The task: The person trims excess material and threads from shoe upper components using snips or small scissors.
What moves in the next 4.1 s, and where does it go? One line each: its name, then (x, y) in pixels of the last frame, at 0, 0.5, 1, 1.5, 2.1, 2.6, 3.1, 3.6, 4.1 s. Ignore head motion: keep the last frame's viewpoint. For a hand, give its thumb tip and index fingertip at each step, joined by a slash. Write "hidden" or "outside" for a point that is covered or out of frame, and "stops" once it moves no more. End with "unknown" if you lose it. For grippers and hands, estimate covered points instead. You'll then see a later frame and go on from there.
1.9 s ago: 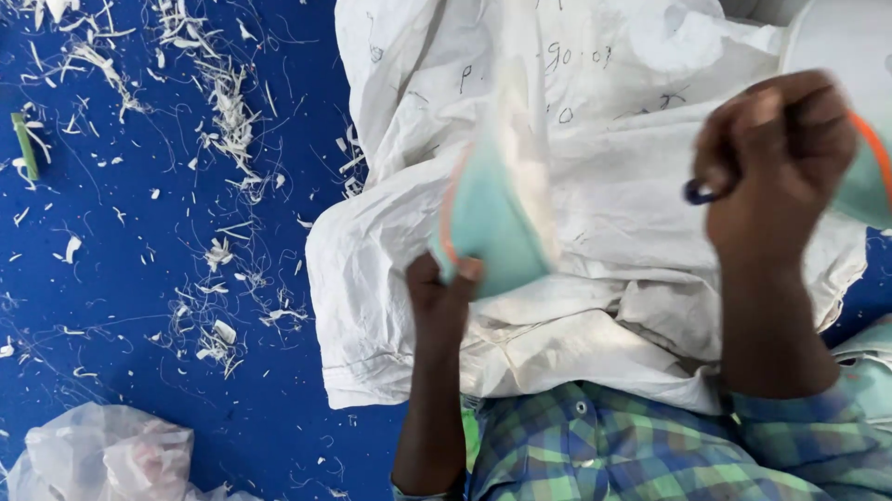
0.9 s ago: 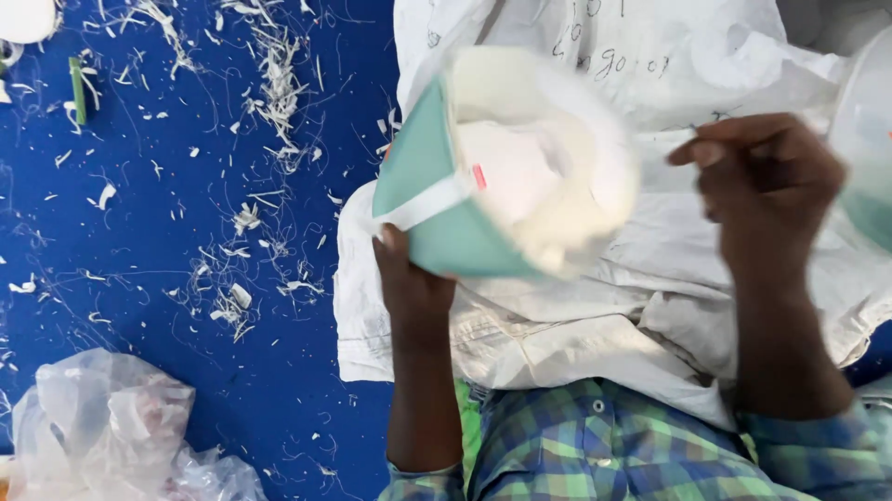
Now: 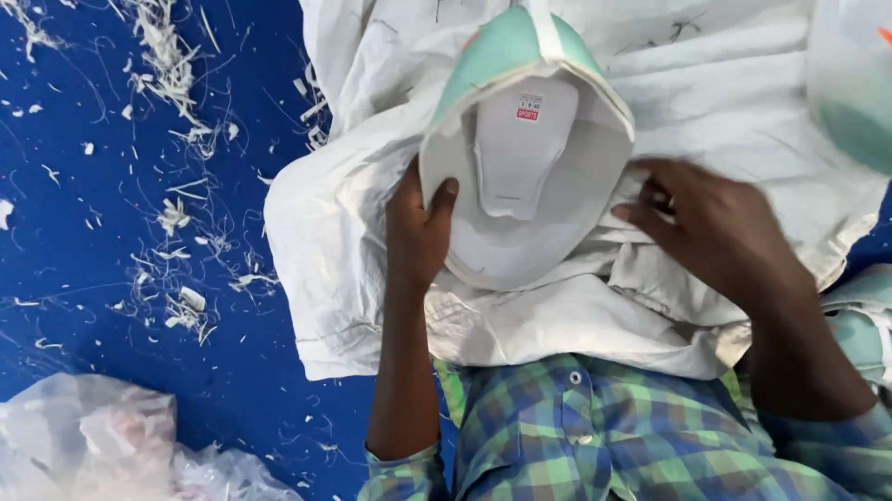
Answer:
mint and white shoe upper: (527, 150) (519, 143) (516, 151) (521, 155) (532, 153) (519, 152) (515, 147) (507, 153) (504, 145)
dark thread snips: (661, 203) (538, 200) (527, 207) (524, 202) (525, 203) (525, 204) (591, 196) (650, 181) (636, 167)
left hand: (449, 181)/(435, 145) (510, 226)/(495, 200) (515, 236)/(514, 227) (492, 234)/(485, 217) (516, 234)/(513, 230) (490, 252)/(486, 251) (533, 253)/(507, 234) (520, 241)/(513, 241) (549, 257)/(516, 241)
right hand: (615, 211)/(631, 171) (545, 217)/(537, 187) (557, 224)/(531, 204) (538, 219)/(526, 196) (547, 217)/(520, 198) (542, 216)/(526, 196) (568, 218)/(577, 169) (604, 178)/(644, 111) (595, 178)/(605, 134)

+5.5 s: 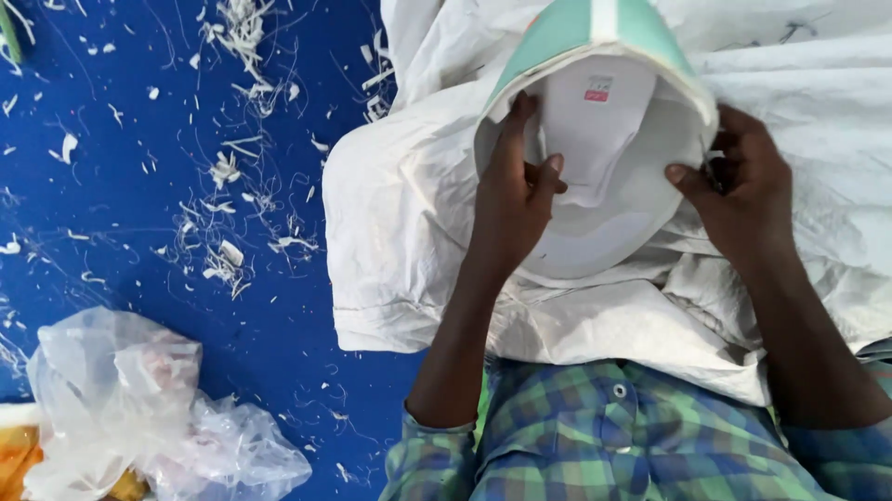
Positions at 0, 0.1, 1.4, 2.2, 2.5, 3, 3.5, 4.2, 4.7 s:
mint and white shoe upper: (596, 132) (592, 132) (604, 130) (585, 137) (578, 141) (581, 145) (577, 141) (608, 134) (563, 138)
dark thread snips: (714, 167) (707, 164) hidden (755, 189) (699, 174) (697, 169) (692, 171) (755, 162) (695, 182)
left hand: (551, 160)/(523, 106) (552, 153)/(536, 110) (556, 180)/(549, 170) (430, 183)/(404, 169) (549, 193)/(523, 140) (537, 192)/(534, 177) (529, 195)/(520, 193) (519, 210)/(497, 158) (448, 192)/(488, 143)
right hand: (669, 171)/(704, 116) (668, 174)/(705, 115) (594, 180)/(571, 158) (699, 178)/(752, 115) (656, 183)/(682, 130) (658, 179)/(683, 132) (656, 181)/(682, 133) (709, 146)/(727, 112) (652, 171)/(677, 124)

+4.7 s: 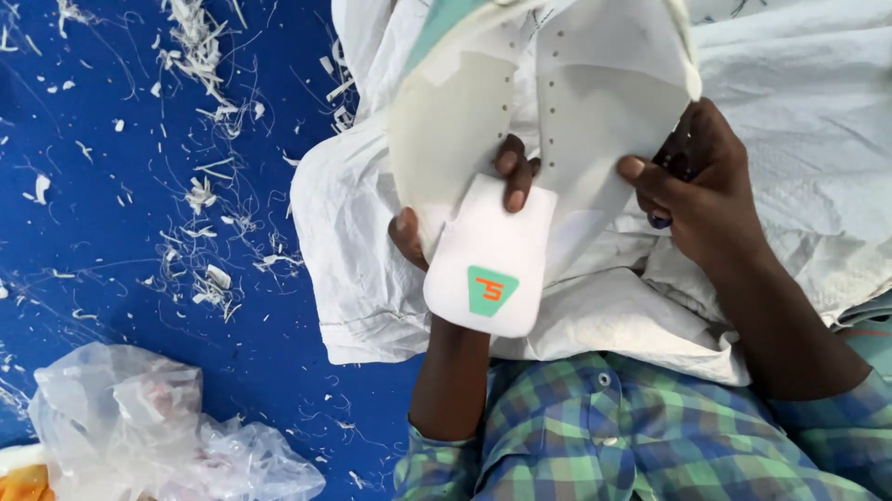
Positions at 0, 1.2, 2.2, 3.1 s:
mint and white shoe upper: (537, 139) (574, 210) (812, 148) (595, 306)
dark thread snips: (672, 170) hidden hidden outside
left hand: (427, 205)/(465, 150) (399, 157)/(410, 108) (671, 161)/(669, 98) (586, 320)/(605, 263)
right hand: (627, 163)/(648, 114) (701, 191)/(690, 125) (736, 274)/(758, 224) (825, 113)/outside

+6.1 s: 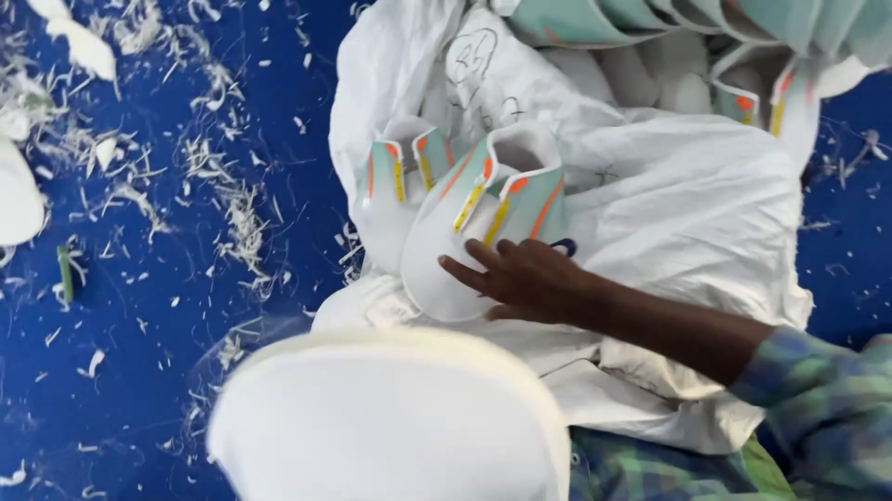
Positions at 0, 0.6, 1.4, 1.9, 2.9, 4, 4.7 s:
mint and white shoe upper: (390, 424) (518, 329) (513, 356) (513, 347) (513, 342) (516, 339) (525, 333)
dark thread snips: (560, 249) (593, 238) (587, 265) (583, 279) (556, 328) (527, 321) (597, 300)
mint and white shoe upper: (484, 220) (439, 215) stops
left hand: outside/(455, 486) (450, 333)/(455, 312) (443, 245)/(439, 238) (466, 316)/(455, 293) (509, 301)/(505, 303) (493, 323)/(492, 322) (521, 334)/(509, 310)
right hand: (494, 332)/(442, 274) (580, 235)/(571, 218) (550, 317)/(544, 288) (553, 289)/(553, 267) (547, 342)/(540, 314) (520, 332)/(517, 312) (577, 314)/(582, 288)

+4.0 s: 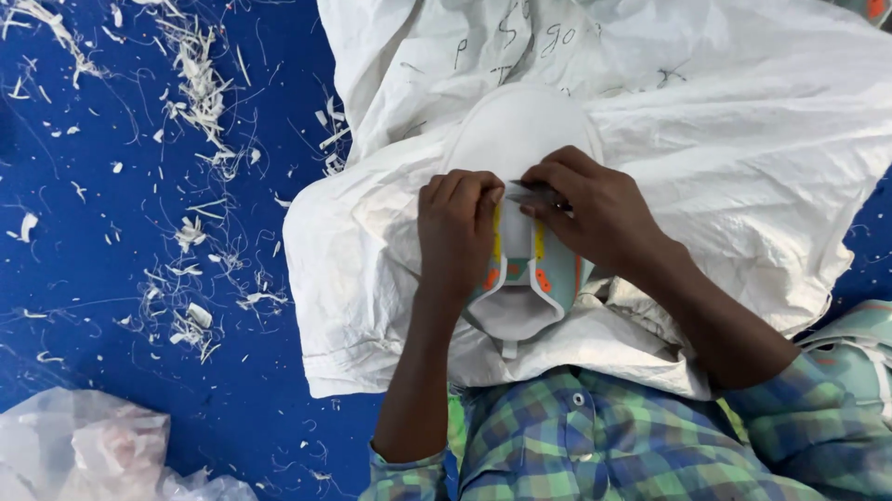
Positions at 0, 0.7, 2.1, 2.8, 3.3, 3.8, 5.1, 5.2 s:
mint and white shoe upper: (523, 216) (534, 210) (539, 223) (501, 169) (559, 180) (451, 146) (504, 132) (513, 134)
dark thread snips: (541, 196) (628, 182) (594, 260) (612, 238) (677, 174) (621, 239) (664, 190) (673, 187)
left hand: (499, 192)/(497, 190) (528, 210)/(521, 179) (437, 193)/(436, 175) (391, 210)/(413, 183) (514, 254)/(499, 208) (409, 201)/(406, 157) (383, 202)/(410, 168) (392, 200)/(412, 160)
right hand: (530, 208)/(531, 183) (598, 195)/(613, 164) (545, 281)/(545, 214) (560, 249)/(561, 166) (622, 189)/(610, 112) (598, 189)/(588, 141) (619, 206)/(613, 177) (631, 195)/(624, 163)

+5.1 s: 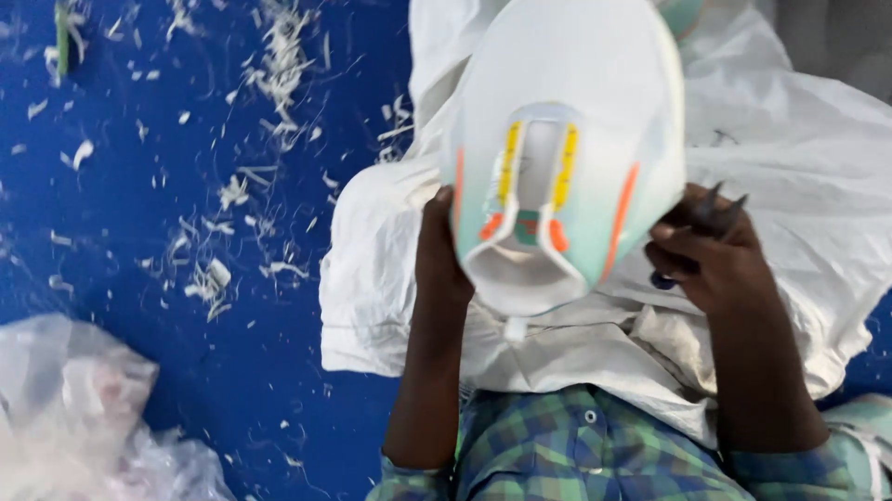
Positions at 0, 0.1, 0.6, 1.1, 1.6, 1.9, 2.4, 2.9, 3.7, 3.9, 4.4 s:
mint and white shoe upper: (560, 153) (570, 155) (552, 144) (576, 141) (548, 212) (566, 206) (563, 209) (557, 209) (563, 209) (561, 211) (571, 207)
dark thread snips: (701, 230) (711, 228) (681, 227) (682, 239) (649, 240) (631, 240) (579, 241) (553, 249) (545, 246) (544, 246) (550, 243)
left hand: (436, 197)/(463, 172) (448, 195)/(469, 164) (443, 218)/(453, 177) (550, 258)/(448, 152) (414, 234)/(456, 205) (516, 286)/(482, 222) (523, 239)/(555, 204) (537, 272)/(543, 266) (531, 264)/(531, 262) (534, 272)/(531, 272) (490, 229)/(477, 190)
right hand: (655, 238)/(655, 211) (669, 230)/(667, 199) (639, 221)/(639, 186) (662, 201)/(674, 174) (626, 254)/(611, 259) (642, 243)/(613, 222) (570, 254)/(570, 214) (568, 263)/(563, 250) (558, 261)/(556, 247) (561, 263)/(555, 250) (560, 261)/(563, 245)

